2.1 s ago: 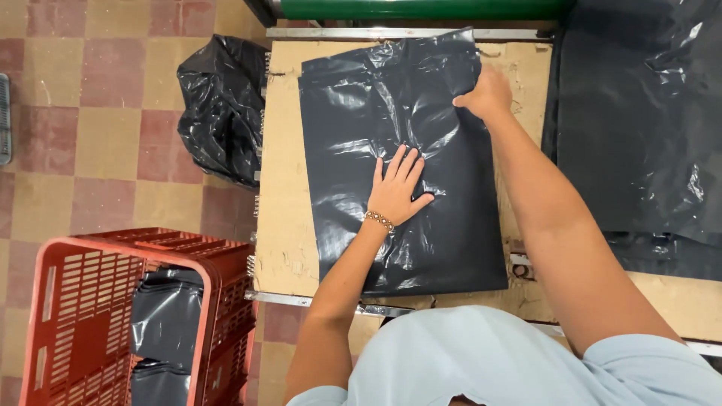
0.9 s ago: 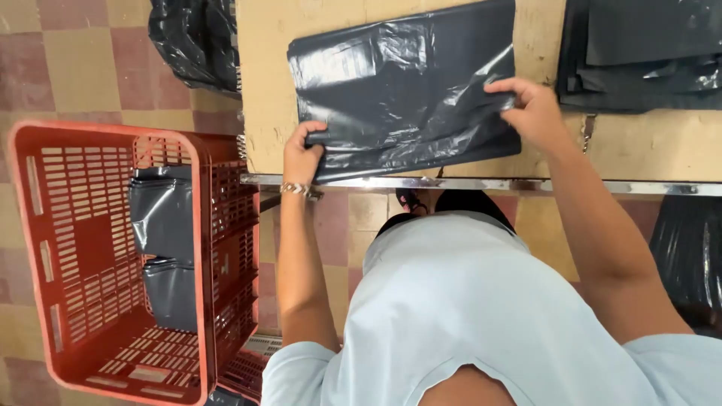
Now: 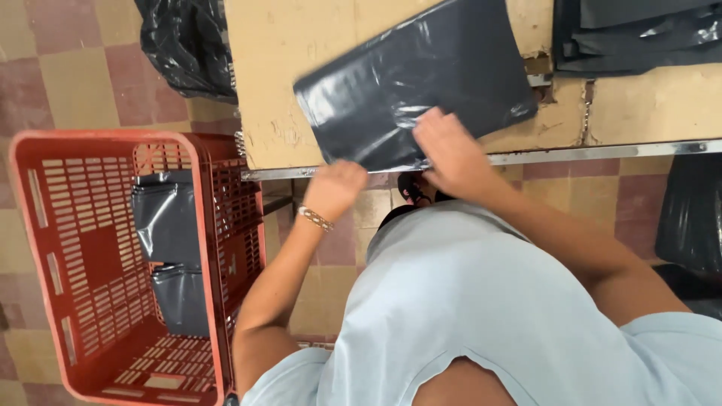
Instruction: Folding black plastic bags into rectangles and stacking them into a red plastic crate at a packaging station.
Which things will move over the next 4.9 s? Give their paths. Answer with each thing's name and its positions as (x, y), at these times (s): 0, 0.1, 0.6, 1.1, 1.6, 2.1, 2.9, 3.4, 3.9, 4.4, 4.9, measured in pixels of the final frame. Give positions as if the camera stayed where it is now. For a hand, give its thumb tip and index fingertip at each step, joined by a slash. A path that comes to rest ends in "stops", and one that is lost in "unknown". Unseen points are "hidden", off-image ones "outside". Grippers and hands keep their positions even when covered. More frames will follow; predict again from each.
black plastic bag: (415, 85) (435, 88) (468, 84) (418, 72) (407, 58) stops
black plastic bag: (637, 32) (637, 32) (637, 32) (637, 32) outside outside outside outside (702, 25) outside outside
left hand: (360, 176)/(360, 179) (397, 189)/(391, 190) (402, 60)/(394, 68) (369, 53)/(356, 46) outside (714, 33)/outside (709, 80)/(697, 13) (631, 106)/(634, 106) outside outside (542, 65)/(529, 70)
right hand: (435, 166)/(423, 131) (417, 176)/(403, 146) (503, 111)/(486, 117) (538, 121)/(523, 117) outside outside outside outside outside outside outside

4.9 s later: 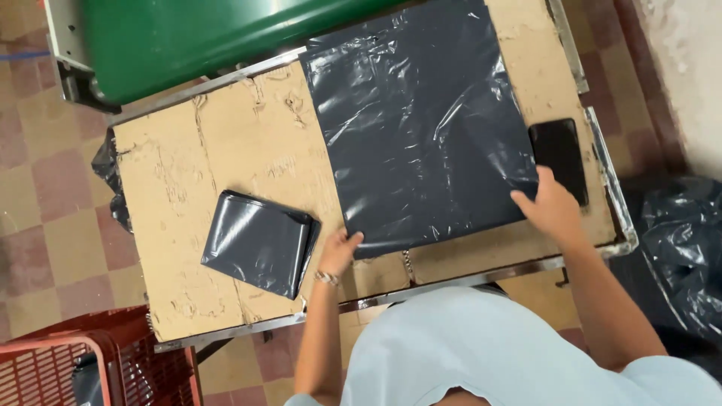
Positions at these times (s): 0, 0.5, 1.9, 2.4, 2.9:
black plastic bag: (417, 130) (418, 139) (429, 195) (434, 198) (482, 214)
left hand: (364, 227)/(361, 228) (356, 232)/(349, 242) (347, 160)/(347, 163) (395, 269)/(387, 264) (425, 155)/(430, 195)
right hand: (512, 191)/(534, 173) (520, 200)/(531, 198) (507, 204)/(510, 204) (420, 277)/(410, 238) (490, 272)/(488, 261)

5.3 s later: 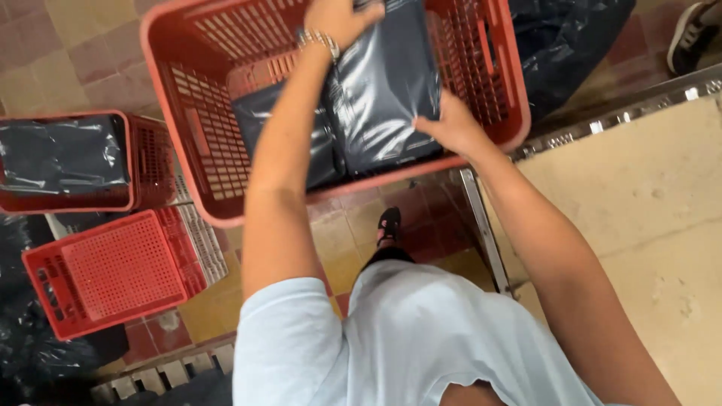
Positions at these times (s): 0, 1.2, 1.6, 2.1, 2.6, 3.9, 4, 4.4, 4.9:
black plastic bag: hidden outside outside outside outside (706, 255) stops
left hand: (383, 20)/(365, 23) outside outside outside (518, 293)/(495, 297) (660, 386)/(649, 375) (642, 395)/(634, 381) (632, 389)/(625, 378) (636, 372)/(635, 371)
right hand: (415, 121)/(417, 102) outside outside outside (652, 401)/outside outside outside outside outside

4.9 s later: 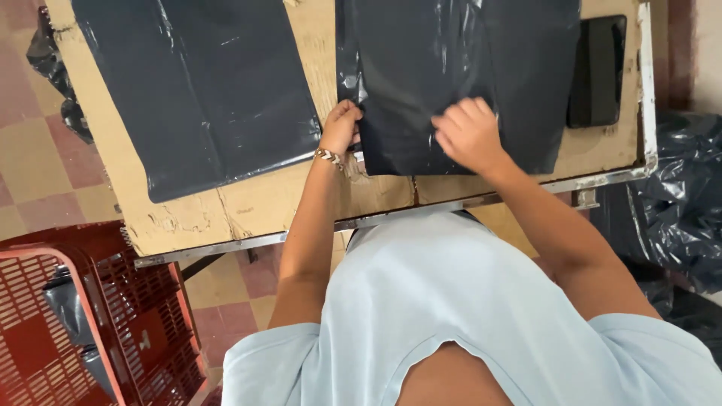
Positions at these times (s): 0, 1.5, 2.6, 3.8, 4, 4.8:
black plastic bag: (457, 79) (479, 57) outside (457, 37) (463, 33) (473, 16)
left hand: (361, 113)/(357, 116) (356, 78)/(355, 79) outside (358, 54)/(336, 49) (346, 58)/(337, 51) (440, 128)/(436, 95)
right hand: (436, 120)/(436, 124) (532, 150)/(529, 156) (410, 20)/outside (477, 121)/(484, 74) (476, 121)/(479, 76) (480, 122)/(477, 94)

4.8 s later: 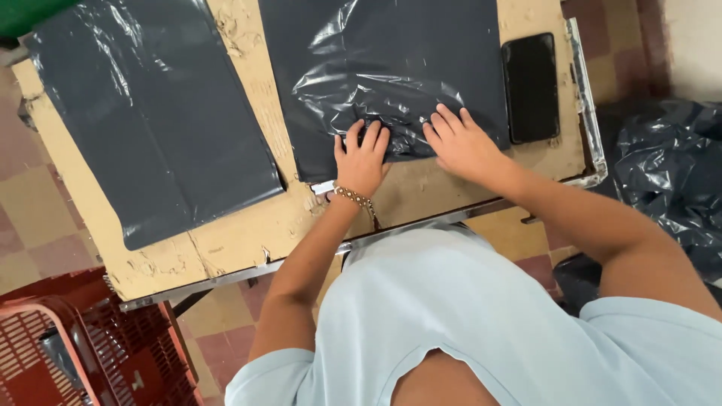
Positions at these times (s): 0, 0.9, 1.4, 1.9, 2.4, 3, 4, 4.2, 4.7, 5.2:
black plastic bag: (386, 73) (374, 119) (396, 131) (400, 60) (383, 53) (383, 59) (384, 174) (369, 215) (372, 26) (366, 10)
left hand: (395, 161)/(386, 131) (354, 233)/(356, 223) (394, 168)/(397, 164) (464, 25)/outside (453, 28)/outside (391, 17)/outside (359, 305)/(361, 292) (337, 387)/(346, 352) (229, 127)/(292, 126) (293, 127)/(294, 134)
right hand: (434, 151)/(425, 126) (447, 205)/(445, 193) (425, 267)/(425, 248) (439, 251)/(437, 245) (433, 240)/(434, 240) (435, 239)/(436, 231) (456, 292)/(446, 280) (476, 333)/(467, 330) outside (464, 29)/(486, 4)

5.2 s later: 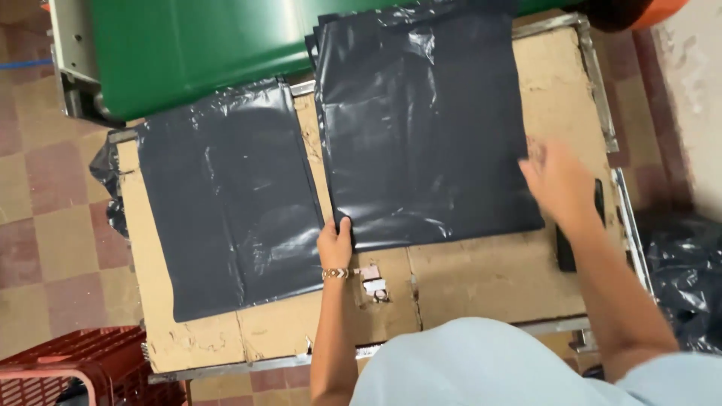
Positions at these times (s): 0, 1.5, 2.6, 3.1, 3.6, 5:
black plastic bag: (229, 197) (229, 197) (229, 197) (229, 197) (229, 197) (236, 235)
black plastic bag: (426, 130) (436, 176) (443, 256) (480, 278) (495, 269) (404, 285)
left hand: (346, 219)/(345, 224) (413, 194)/(408, 181) (379, 295)/(372, 265) (454, 246)/(445, 259) (448, 228)/(434, 219) (246, 268)/(237, 241)
right hand: (520, 164)/(540, 146) (472, 84)/(473, 57) (492, 287)/(482, 264) (456, 325)/(455, 311) (513, 304)/(500, 314) (257, 155)/(256, 115)

